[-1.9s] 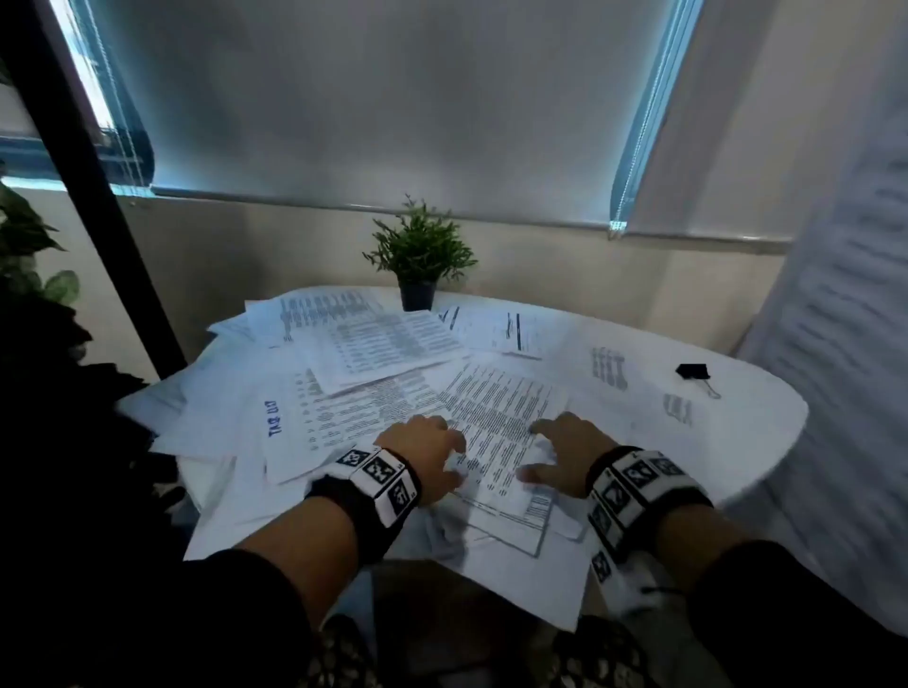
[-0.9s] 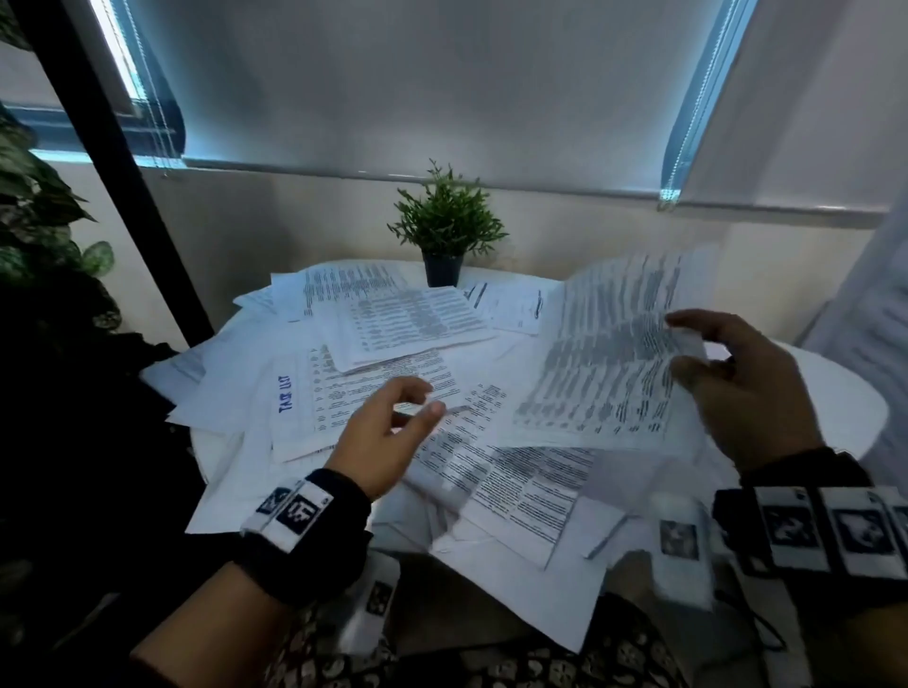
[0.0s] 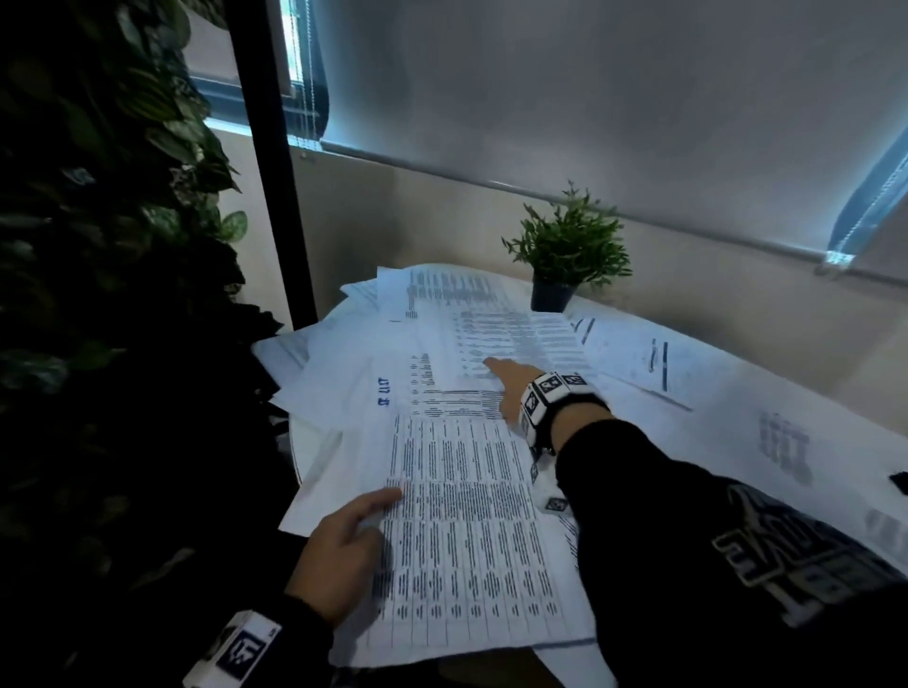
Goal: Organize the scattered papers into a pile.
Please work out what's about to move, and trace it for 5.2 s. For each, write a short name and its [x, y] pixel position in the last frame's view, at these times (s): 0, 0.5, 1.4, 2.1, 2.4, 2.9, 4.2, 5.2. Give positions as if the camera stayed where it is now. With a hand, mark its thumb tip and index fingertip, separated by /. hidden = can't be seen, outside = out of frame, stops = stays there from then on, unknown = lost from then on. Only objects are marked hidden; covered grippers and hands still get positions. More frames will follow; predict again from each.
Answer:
stack of printed papers: [461, 528] [446, 530] [468, 520] [470, 549] [468, 545] [514, 523] [504, 506] [497, 525]
printed table sheet: [511, 345] [546, 422] [478, 471] [434, 408] hidden hidden hidden hidden
printed table sheet: hidden [478, 335] [461, 313] [499, 527] [539, 527] [524, 520] [507, 495] hidden
form sheet with black bars: [631, 355] [631, 355] [631, 355] [631, 355] [631, 355] [631, 355] [620, 359] [499, 506]
printed table sheet: [650, 596] [650, 596] [650, 596] [650, 596] [650, 596] [650, 596] [650, 596] [629, 588]
left hand: [373, 524]/[404, 495] [383, 466]/[408, 481] [390, 517]/[402, 498] [407, 523]/[404, 493] [403, 500]/[397, 464] [454, 509]/[428, 484] [451, 509]/[453, 465] [424, 506]/[430, 450]
right hand: [508, 408]/[485, 358] [481, 466]/[466, 463] [520, 319]/[520, 330] [535, 446]/[538, 394] [600, 463]/[599, 431] [573, 494]/[586, 476] [642, 345]/[653, 346] [644, 515]/[675, 467]

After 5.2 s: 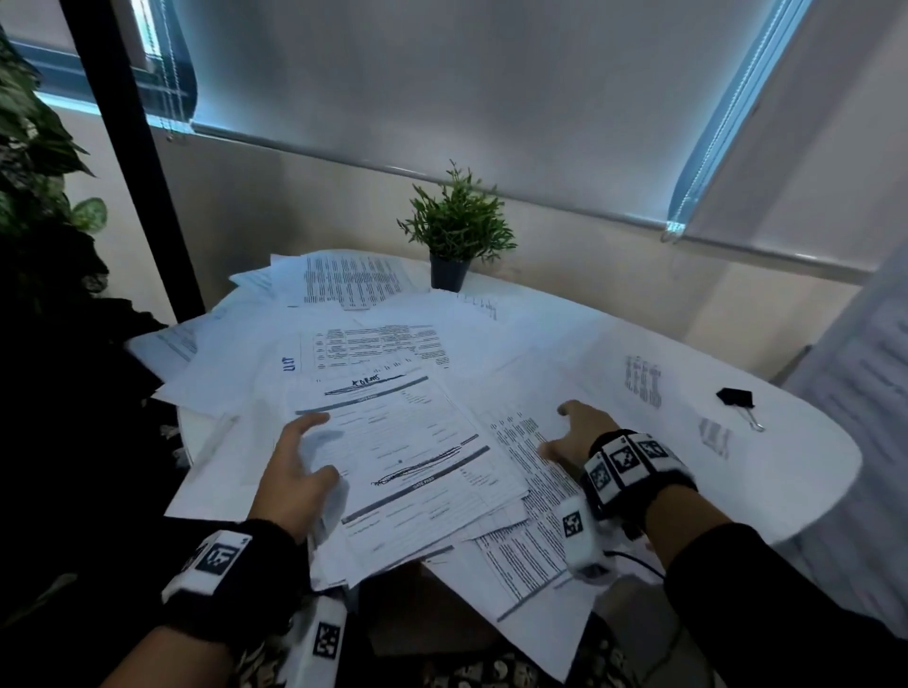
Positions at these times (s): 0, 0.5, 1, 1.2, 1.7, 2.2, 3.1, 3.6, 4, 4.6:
stack of printed papers: [404, 475] [412, 494] [346, 467] [348, 494] [405, 481] [443, 501] [462, 495] [461, 440] [502, 461] [533, 467]
form sheet with black bars: [404, 457] [399, 517] hidden hidden hidden hidden hidden hidden hidden hidden
printed table sheet: [525, 511] [476, 397] [346, 460] [347, 487] [403, 478] [442, 501] hidden hidden hidden hidden
sheet headed TASK LIST: [369, 349] [369, 349] [369, 349] [371, 354] [475, 320] [604, 277] [471, 467] [468, 412] [515, 434] [543, 446]
printed table sheet: hidden hidden hidden hidden [324, 388] [324, 388] [324, 388] [324, 388] [324, 388] [353, 378]
left hand: [332, 470]/[333, 415] [339, 432]/[344, 418] [272, 449]/[286, 403] [275, 486]/[289, 441] [333, 469]/[348, 420] [361, 480]/[384, 435] [363, 410]/[409, 437] [401, 426]/[372, 358] [453, 455]/[471, 407] [404, 456]/[372, 388]
right hand: [536, 449]/[560, 407] [540, 377]/[544, 362] [469, 381]/[483, 382] [434, 412]/[475, 401] [555, 328]/[547, 324] [611, 274]/[587, 249] [543, 398]/[529, 374] [537, 458]/[570, 401] [562, 477]/[559, 438] [591, 492]/[587, 462]

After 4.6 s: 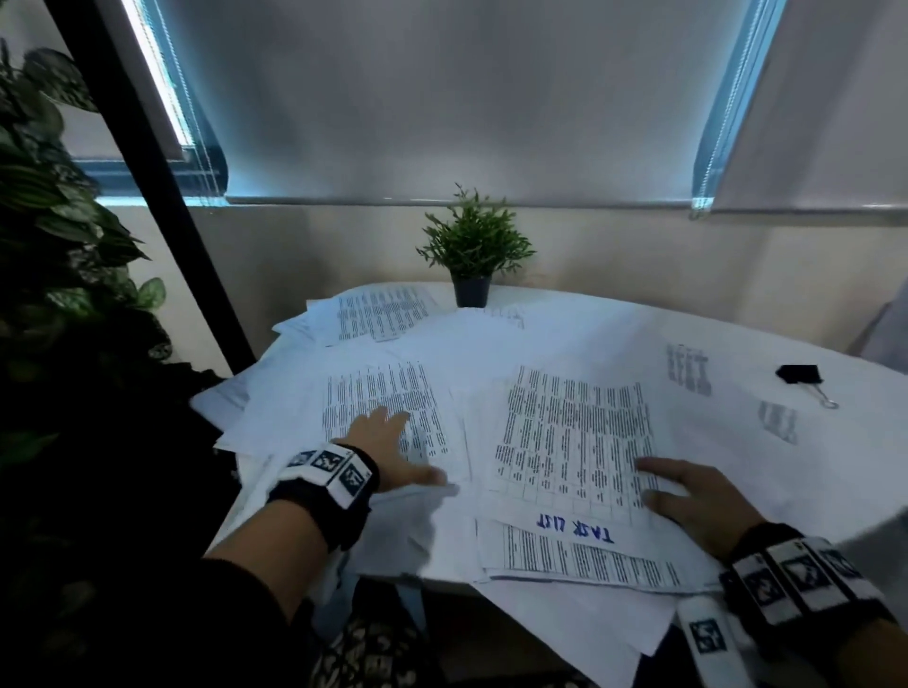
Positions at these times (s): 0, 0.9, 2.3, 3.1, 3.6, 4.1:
stack of printed papers: [575, 475] [572, 471] [733, 465] [671, 469] [685, 506] [678, 504]
sheet headed TASK LIST: [575, 454] [574, 453] [741, 446] hidden hidden hidden
printed table sheet: [383, 409] [393, 408] hidden [667, 453] [686, 497] [686, 496]
printed table sheet: hidden hidden hidden [495, 471] [520, 464] [513, 470]
left hand: [442, 478]/[406, 415] [424, 445]/[423, 441] [497, 491]/[454, 458] [771, 540]/[743, 513] [530, 446]/[478, 426] [485, 476]/[457, 443]
right hand: [640, 496]/[631, 464] [637, 495]/[628, 461] [791, 511]/[787, 482] [816, 485]/[722, 475] [733, 519]/[775, 488] [745, 539]/[746, 504]

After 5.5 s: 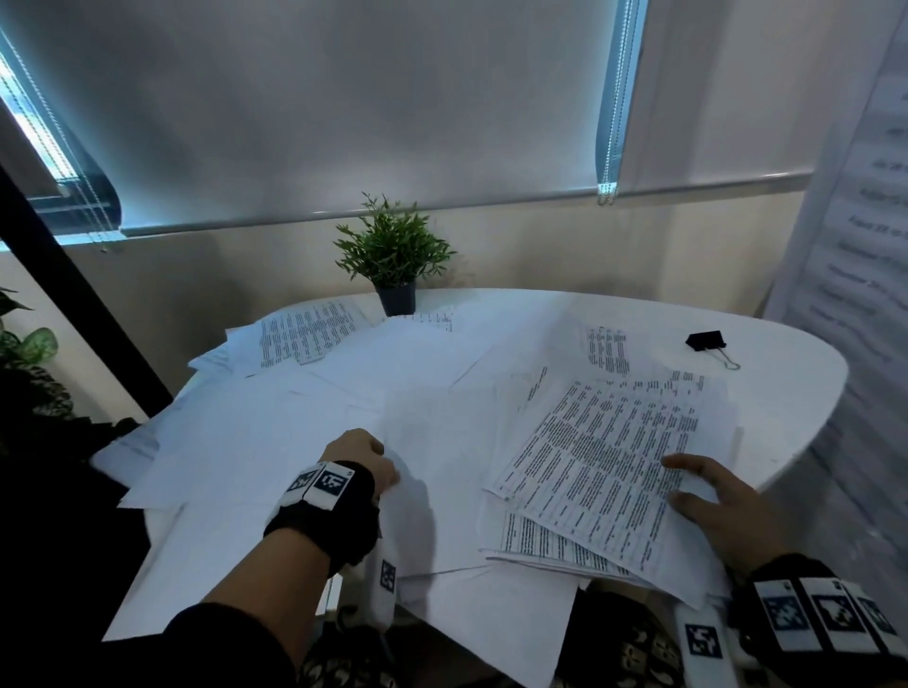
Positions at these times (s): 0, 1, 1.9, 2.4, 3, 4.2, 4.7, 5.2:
stack of printed papers: [610, 475] [613, 475] [554, 457] [543, 343] [330, 450] [349, 502] [386, 491] [364, 508]
printed table sheet: [440, 475] [617, 453] [552, 450] [547, 350] [336, 443] [344, 497] hidden hidden
printed table sheet: hidden hidden hidden hidden [510, 463] [562, 405] [400, 482] [371, 507]
sheet headed TASK LIST: hidden hidden hidden hidden hidden [461, 465] [461, 465] [497, 456]
left hand: [390, 478]/[385, 465] [531, 405]/[518, 384] [477, 451]/[468, 418] [451, 363]/[438, 322] [272, 450]/[254, 444] [279, 519]/[287, 487] [296, 469]/[307, 483] [266, 513]/[234, 492]
right hand: [666, 492]/[657, 465] [670, 490]/[656, 462] [629, 437]/[631, 402] [620, 386]/[633, 353] [539, 466]/[572, 433] [589, 333]/[582, 317] [269, 559]/[279, 519] [510, 490]/[541, 441]

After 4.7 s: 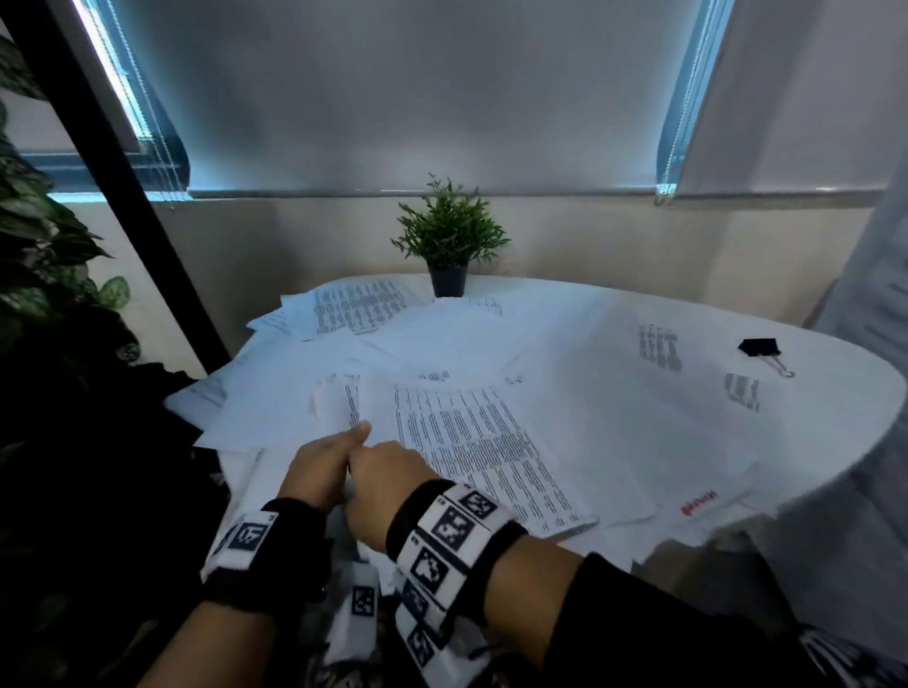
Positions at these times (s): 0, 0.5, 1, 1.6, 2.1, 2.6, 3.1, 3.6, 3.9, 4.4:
stack of printed papers: [454, 454] [422, 471] [411, 471] [428, 459] [422, 490] [414, 483] [408, 485] [388, 478] [391, 482] [413, 470]
printed table sheet: [468, 447] [429, 471] [416, 467] hidden hidden hidden hidden hidden hidden hidden
sheet headed TASK LIST: [589, 447] [554, 435] [594, 431] [446, 451] [424, 485] [414, 481] [411, 480] hidden hidden hidden
sheet with dialog box screenshot: hidden hidden hidden [598, 444] [563, 445] [584, 429] [613, 431] [437, 404] [392, 469] [420, 461]
left hand: [368, 426]/[377, 440] [334, 465]/[305, 442] [349, 482]/[356, 465] [345, 439]/[366, 468] [325, 471]/[317, 431] [344, 469]/[343, 454] [339, 468]/[338, 449] [331, 420]/[350, 433] [338, 470]/[338, 447] [346, 443]/[297, 416]
right hand: [353, 501]/[357, 468] [565, 468]/[596, 426] [662, 406]/[664, 407] [350, 491]/[353, 489] [601, 439]/[629, 397] [656, 395]/[673, 379] [680, 399]/[692, 388] [367, 438]/[368, 423] [416, 429]/[425, 412] [475, 425]/[478, 402]

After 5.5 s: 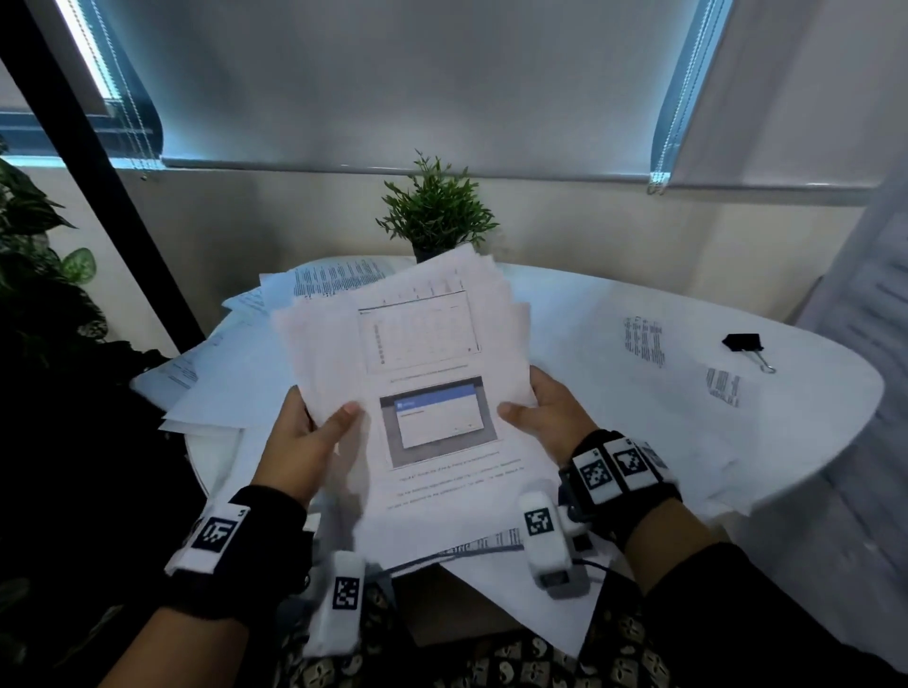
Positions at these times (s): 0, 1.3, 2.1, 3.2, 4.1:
stack of printed papers: [418, 411] [366, 480] [360, 482] [375, 468] [389, 477]
sheet with dialog box screenshot: [433, 411] [366, 466] hidden hidden hidden
printed table sheet: hidden [598, 417] [361, 475] [378, 465] hidden
printed table sheet: hidden [535, 574] hidden [548, 491] [396, 464]
left hand: [351, 403]/[340, 378] [308, 485]/[310, 464] [340, 474]/[328, 449] [323, 495]/[320, 453] [347, 480]/[347, 459]
right hand: [497, 406]/[496, 376] [668, 418]/[688, 367] [363, 434]/[374, 386] [585, 450]/[590, 411] [385, 450]/[398, 433]

